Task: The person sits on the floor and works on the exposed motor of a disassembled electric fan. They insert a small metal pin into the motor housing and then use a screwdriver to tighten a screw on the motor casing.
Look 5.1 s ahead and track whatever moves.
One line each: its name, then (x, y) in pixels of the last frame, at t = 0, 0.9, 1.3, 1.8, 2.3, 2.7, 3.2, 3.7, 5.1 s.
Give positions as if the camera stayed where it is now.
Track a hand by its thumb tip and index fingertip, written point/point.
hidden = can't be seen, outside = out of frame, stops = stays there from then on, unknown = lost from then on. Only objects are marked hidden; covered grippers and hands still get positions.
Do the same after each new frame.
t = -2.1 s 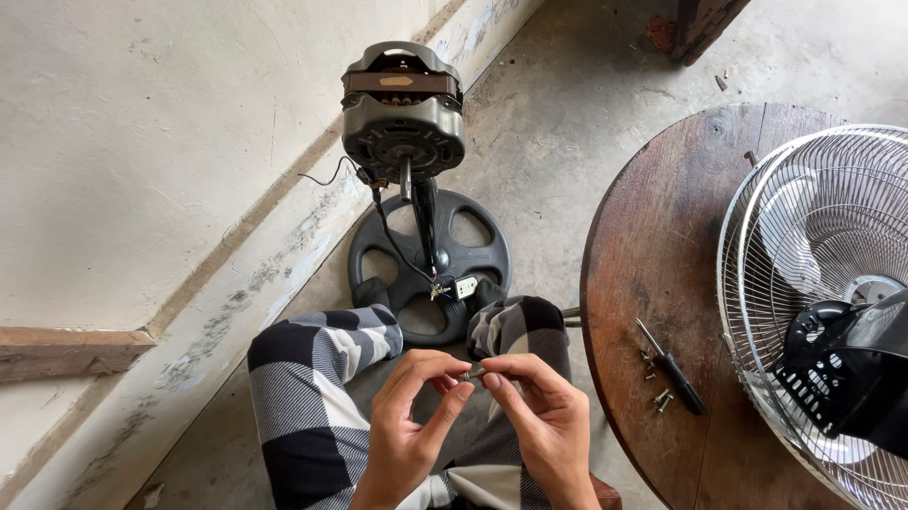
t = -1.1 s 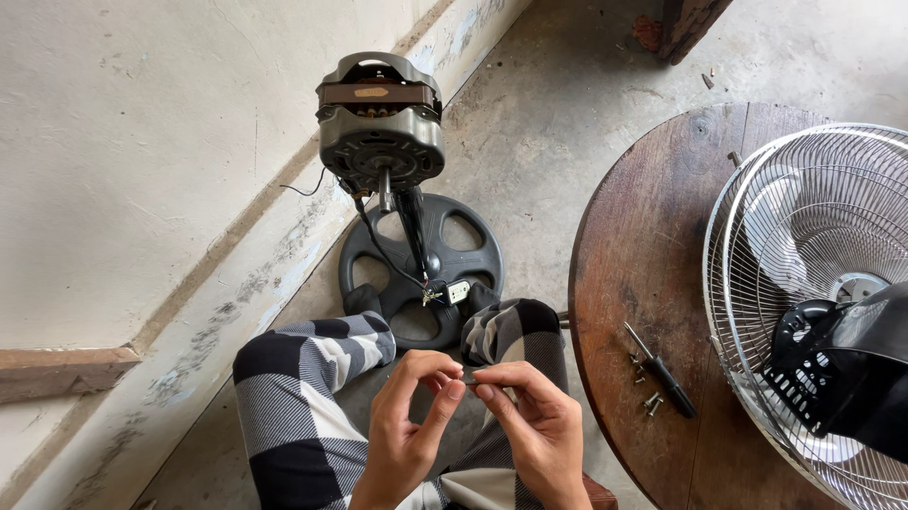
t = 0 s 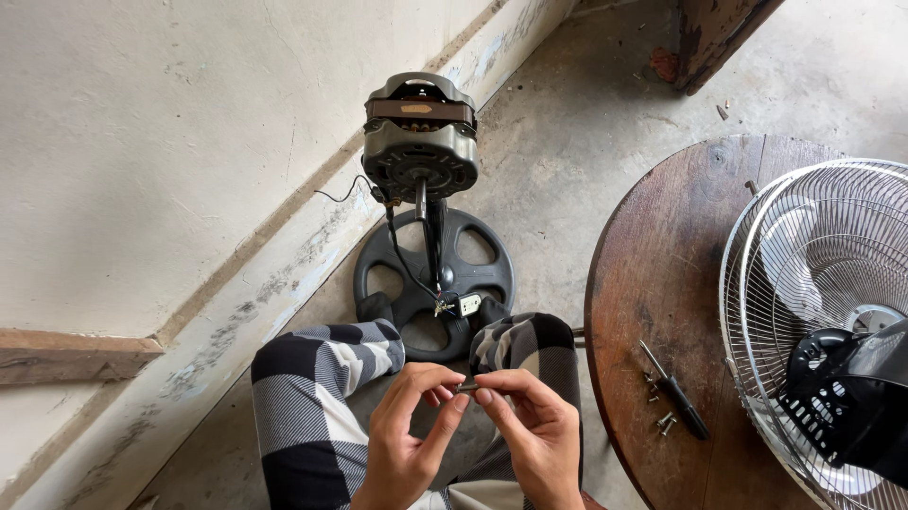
small metal nut: (460, 388) (460, 388) (457, 389) (462, 383) (466, 377) hidden hidden hidden (440, 379)
left hand: (462, 398)/(457, 380) (465, 397)/(458, 379) (461, 397)/(457, 380) (457, 381)/(455, 378) (471, 387)/(468, 370) (462, 380)/(461, 378) (455, 375)/(454, 386) (449, 385)/(450, 397) (448, 389)/(437, 379)

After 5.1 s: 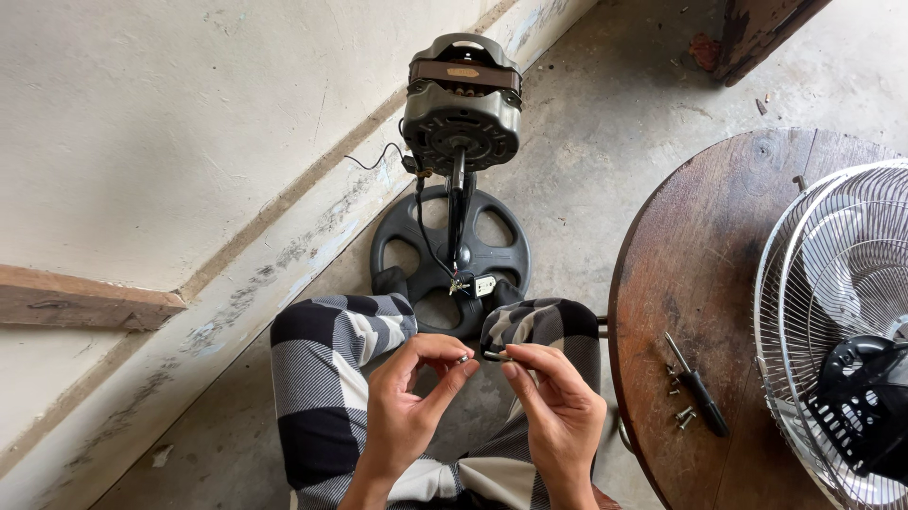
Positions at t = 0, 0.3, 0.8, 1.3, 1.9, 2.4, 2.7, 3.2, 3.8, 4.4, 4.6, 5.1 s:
gray metal fan motor: (463, 103) (463, 103) (463, 103) (463, 103) (467, 120) (469, 130) stops
long thin metal bolt: (495, 356) (485, 345) (471, 319) (502, 256) (505, 163) (507, 142) (506, 136) (509, 132) (507, 120) stops
small metal nut: (463, 358) (447, 355) (455, 329) hidden hidden hidden hidden hidden hidden hidden hidden hidden
left hand: (470, 369)/(460, 359) (459, 363)/(440, 365) (450, 336)/(446, 322) (448, 231)/(449, 208) (483, 75)/(484, 54) (494, 72)/(500, 54) (491, 62)/(499, 46) (491, 58)/(498, 45) (488, 54)/(495, 40) (487, 58)/(493, 47) (487, 53)/(492, 37) (487, 31)/(490, 20)
right hand: (509, 372)/(512, 347) (493, 366)/(497, 350) (473, 344)/(474, 328) (504, 271)/(511, 250) (505, 188)/(513, 164) (512, 166)/(519, 143) (509, 156)/(518, 134) (509, 150)/(520, 128) (500, 134)/(517, 90) (500, 139)/(510, 97) (497, 136)/(508, 94) (500, 137)/(509, 90)

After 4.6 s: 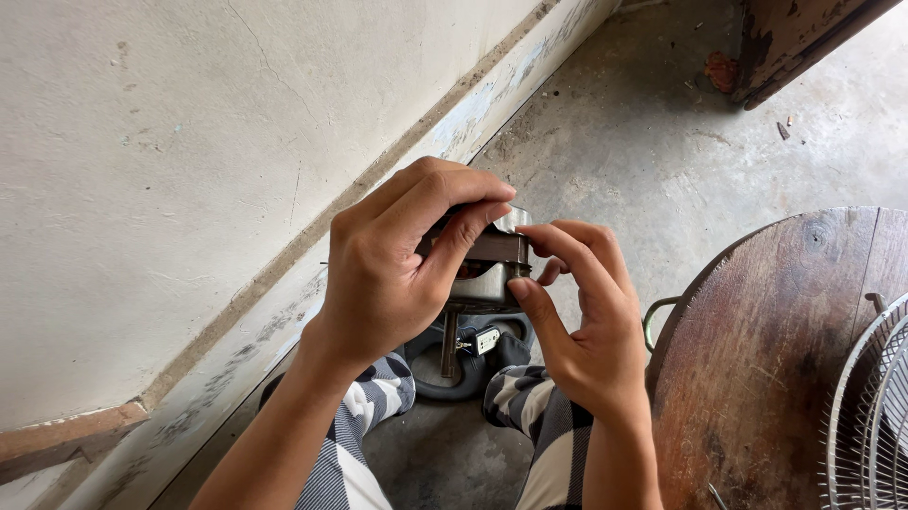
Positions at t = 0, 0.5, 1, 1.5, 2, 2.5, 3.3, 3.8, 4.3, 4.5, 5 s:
gray metal fan motor: (471, 251) (467, 248) (477, 248) (474, 251) (473, 251) (473, 248) (446, 245) (439, 242) (443, 241) stops
long thin metal bolt: (519, 268) (518, 269) (521, 261) (525, 255) (525, 256) (523, 256) (496, 293) (487, 298) (453, 305) stops
left hand: (495, 207)/(503, 190) (496, 183)/(500, 171) (501, 184)/(503, 171) (498, 192)/(501, 184) (496, 203)/(499, 195) (499, 204)/(497, 191) (454, 315)/(448, 303) (434, 327)/(420, 317) stops
right hand: (508, 282)/(522, 229) (512, 285)/(523, 224) (515, 280)/(517, 225) (515, 278)/(519, 230) (525, 278)/(524, 229) (516, 278)/(526, 236) (483, 312)/(506, 282) (473, 316)/(492, 281) (463, 349)/(471, 296) (461, 354)/(477, 293) (483, 343)/(484, 305)

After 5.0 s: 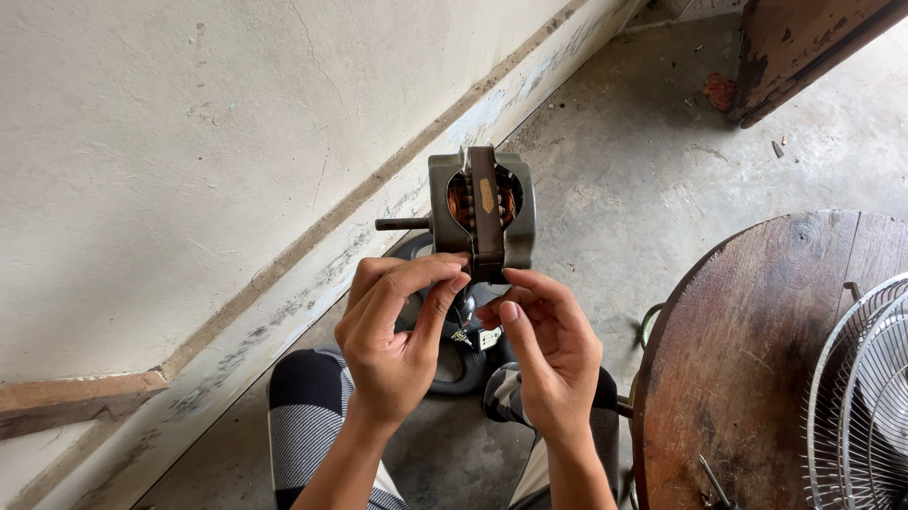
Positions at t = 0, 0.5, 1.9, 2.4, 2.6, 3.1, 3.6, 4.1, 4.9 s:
left hand: (464, 282)/(455, 270) (464, 279)/(454, 269) (463, 264)/(451, 258) (471, 261)/(457, 263) (471, 265)/(456, 269) (475, 259)/(463, 264) (475, 260)/(464, 260) (478, 271)/(464, 260) (482, 282)/(473, 266)
right hand: (508, 307)/(510, 273) (512, 296)/(514, 270) (495, 279)/(503, 272) (496, 273)/(507, 264) (497, 272)/(508, 264) (497, 270)/(507, 264) (499, 270)/(513, 256) (501, 275)/(524, 241) (483, 283)/(488, 262)

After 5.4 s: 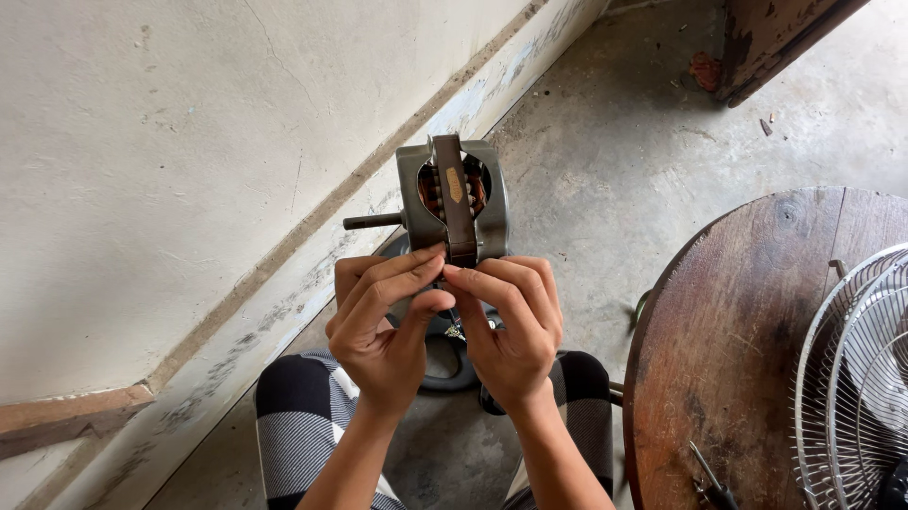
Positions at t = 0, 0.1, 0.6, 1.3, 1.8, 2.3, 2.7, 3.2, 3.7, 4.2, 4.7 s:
small metal nut: hidden (451, 275) (489, 251) (480, 249) stops
left hand: (458, 294)/(438, 267) (449, 294)/(437, 264) (448, 271)/(432, 259) stops
right hand: (447, 280)/(455, 265) (455, 283)/(467, 271) (489, 265)/(502, 248) (484, 260)/(491, 242) (483, 253)/(491, 235) (485, 252)/(487, 230) (484, 257)/(488, 234) stops

